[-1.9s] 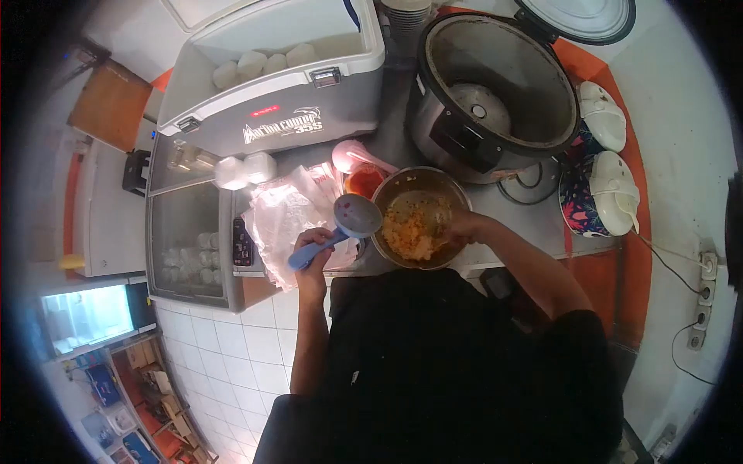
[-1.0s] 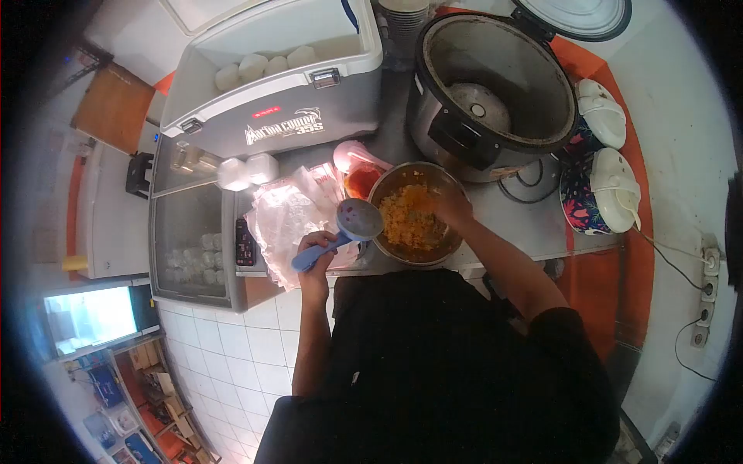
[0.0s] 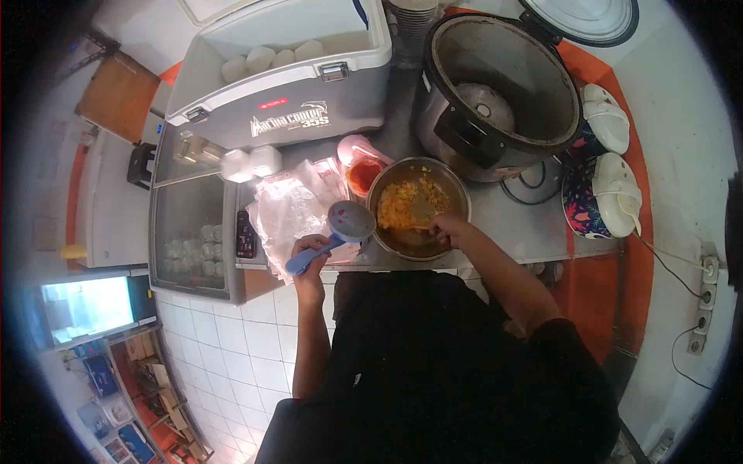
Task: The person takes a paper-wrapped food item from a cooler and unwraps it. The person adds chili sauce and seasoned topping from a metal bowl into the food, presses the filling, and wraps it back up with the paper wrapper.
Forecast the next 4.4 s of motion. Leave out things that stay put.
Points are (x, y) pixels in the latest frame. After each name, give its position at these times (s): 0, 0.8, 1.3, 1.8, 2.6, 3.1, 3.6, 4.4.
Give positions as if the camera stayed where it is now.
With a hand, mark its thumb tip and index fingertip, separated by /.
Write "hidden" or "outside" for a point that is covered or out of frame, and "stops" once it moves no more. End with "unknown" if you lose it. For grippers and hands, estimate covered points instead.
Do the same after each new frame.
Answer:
blue plastic scoop: (342, 230) (347, 230) (342, 236) (341, 233) (377, 208) (375, 183) (371, 181) (417, 206)
translucent rice paddle: (423, 211) (408, 186) (411, 189) (446, 190) (442, 199) (443, 213) (409, 215) (427, 209)
orange seasoned rice portion: (407, 204) (407, 209) (409, 215) (413, 211) (419, 221) (410, 225) (396, 208) (413, 205)
left hand: (324, 258)/(318, 247) (331, 259)/(324, 248) (326, 263)/(319, 253) (324, 261)/(317, 251) (350, 237)/(353, 223) (371, 225)/(376, 213) (372, 219)/(372, 206) (406, 233)/(405, 236)
right hand: (429, 228)/(430, 228) (425, 193)/(428, 190) (427, 191)/(432, 187) (452, 211)/(456, 202) (458, 217)/(459, 215) (452, 223)/(456, 217) (422, 219)/(426, 226) (442, 234)/(440, 220)

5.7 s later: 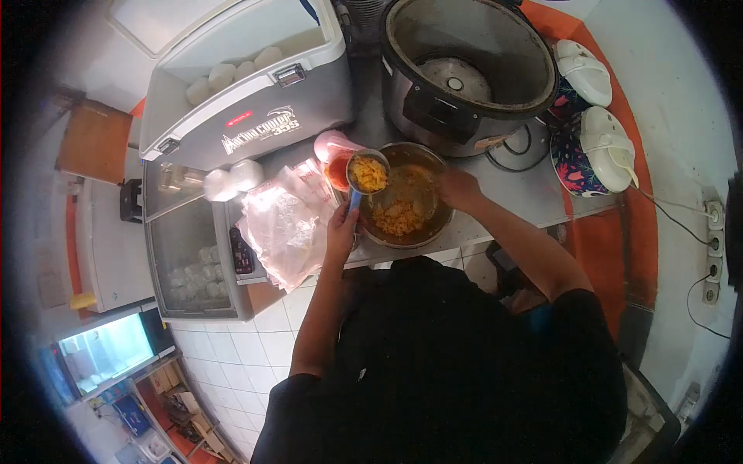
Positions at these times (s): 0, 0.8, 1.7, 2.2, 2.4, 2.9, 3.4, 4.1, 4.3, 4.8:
blue plastic scoop: (365, 181) (364, 181) (398, 195) (373, 187) (359, 176) (358, 175) (365, 179) (365, 179) (365, 179) (357, 177)
translucent rice paddle: (424, 177) (392, 212) (410, 191) (427, 177) (403, 172) (405, 173) (422, 192) (423, 222) (398, 221) (393, 186)
orange seasoned rice portion: (369, 174) (368, 174) (403, 189) (379, 178) (362, 165) (361, 165) (370, 170) (369, 171) (369, 170) (362, 169)
left hand: (357, 209)/(357, 200) (355, 209)/(357, 200) (382, 220)/(385, 225) (363, 214)/(367, 219) (352, 204)/(358, 202) (351, 204)/(356, 195) (353, 206)/(354, 195) (353, 209)/(353, 198) (353, 207)/(356, 198) (349, 206)/(351, 195)
right hand: (442, 189)/(442, 186) (405, 225)/(411, 221) (428, 220)/(424, 209) (448, 195)/(439, 185) (419, 175)/(403, 171) (433, 181)/(428, 179) (443, 212)/(440, 209) (446, 214)/(453, 215) (415, 226)/(421, 225) (417, 198)/(418, 203)

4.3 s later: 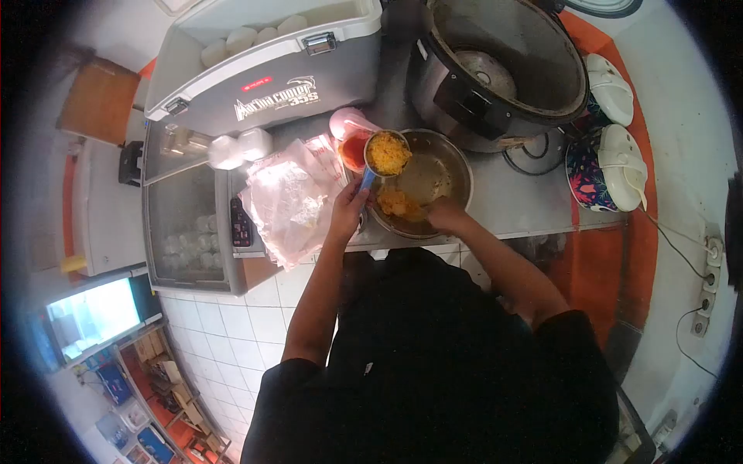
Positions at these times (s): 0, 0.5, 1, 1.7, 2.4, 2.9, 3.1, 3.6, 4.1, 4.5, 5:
blue plastic scoop: (382, 161) (375, 159) (404, 172) (398, 178) (379, 166) (378, 168) (377, 167) (370, 165) (392, 167) (420, 186) (423, 183)
translucent rice paddle: (409, 209) (406, 173) (429, 171) (443, 170) (423, 168) (445, 200) (412, 205) (395, 185) (430, 163) (425, 188) (440, 188)
orange seasoned rice portion: (388, 153) (380, 151) (414, 166) (404, 169) (384, 156) (384, 158) (381, 156) (373, 154) (400, 159) (427, 180) (429, 175)
left hand: (366, 189)/(370, 180) (364, 188)/(365, 176) (384, 200)/(386, 200) (384, 205)/(388, 208) (370, 196)/(375, 192) (369, 196)/(372, 191) (367, 196)/(371, 192) (364, 197)/(369, 189) (379, 196)/(382, 194) (401, 208)/(402, 217) (404, 204)/(403, 214)
right hand: (426, 216)/(431, 215) (430, 188)/(430, 193) (450, 204)/(449, 201) (462, 198)/(455, 187) (444, 183)/(430, 169) (462, 191)/(470, 189) (430, 203)/(436, 203) (415, 189)/(418, 192) (456, 191)/(455, 190) (444, 224)/(438, 205) (456, 216)/(452, 195)

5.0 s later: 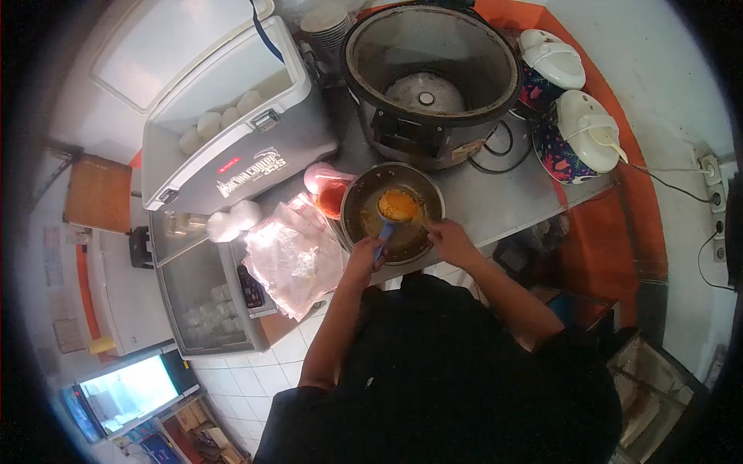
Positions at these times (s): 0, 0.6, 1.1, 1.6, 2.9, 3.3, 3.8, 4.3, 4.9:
blue plastic scoop: (394, 213) (395, 213) (365, 224) (273, 281) (265, 285) (284, 268) (289, 259) (279, 263) (275, 268)
translucent rice paddle: (414, 213) (405, 205) (410, 192) (366, 232) stops
paper food wrapper: (294, 255) (294, 255) (294, 255) (294, 255) (294, 255) (292, 258) (293, 258) (283, 261) (274, 262)
orange seasoned rice portion: (397, 205) (399, 203) (364, 214) (266, 274) (256, 279) (278, 260) hidden hidden hidden
left hand: (381, 238)/(383, 246) (381, 240)/(385, 244) (354, 256)/(359, 250) (285, 301)/(290, 300) (265, 310)/(267, 301) (283, 295)/(282, 285) (287, 296)/(278, 276) (281, 298)/(270, 279) (281, 303)/(264, 285)
right hand: (431, 235)/(422, 217) (432, 213)/(435, 216) (442, 201)/(443, 202) (417, 192)/(419, 188) (308, 233)/(312, 222) (306, 230)/(310, 213) (312, 229)/(312, 214) (301, 233)/(299, 221) (280, 228)/(278, 219)

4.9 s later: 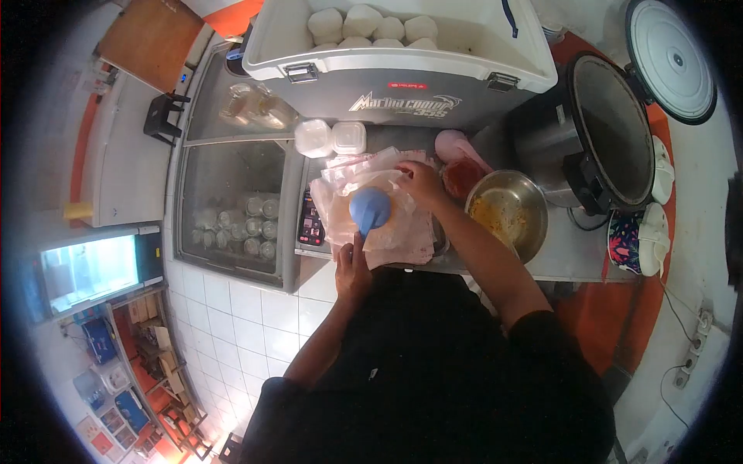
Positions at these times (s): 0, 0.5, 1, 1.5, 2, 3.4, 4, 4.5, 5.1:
blue plastic scoop: (367, 216) (342, 179) (484, 216) stops
paper food wrapper: (374, 211) (366, 220) (360, 220) (360, 222) (362, 216) (370, 206) (371, 200) (368, 196) (389, 216)
orange seasoned rice portion: hidden (365, 215) (365, 215) (361, 217) (363, 215) (371, 204) (371, 199) (368, 195) (390, 215)
left hand: (361, 259)/(356, 234) (339, 220)/(325, 200) (462, 224)/(471, 199) (341, 244)/(346, 232) (346, 221)/(347, 216) (351, 196)/(351, 194) (348, 205)/(350, 201) (353, 210)/(355, 202) (373, 232)/(372, 217)
right hand: (398, 178)/(397, 166) (385, 214)/(383, 211) (385, 224)/(384, 205) (372, 237)/(370, 212) (373, 243)/(373, 215) (392, 198)/(395, 191) (397, 202)/(399, 194) (373, 200)/(386, 188) (376, 229)/(396, 203)

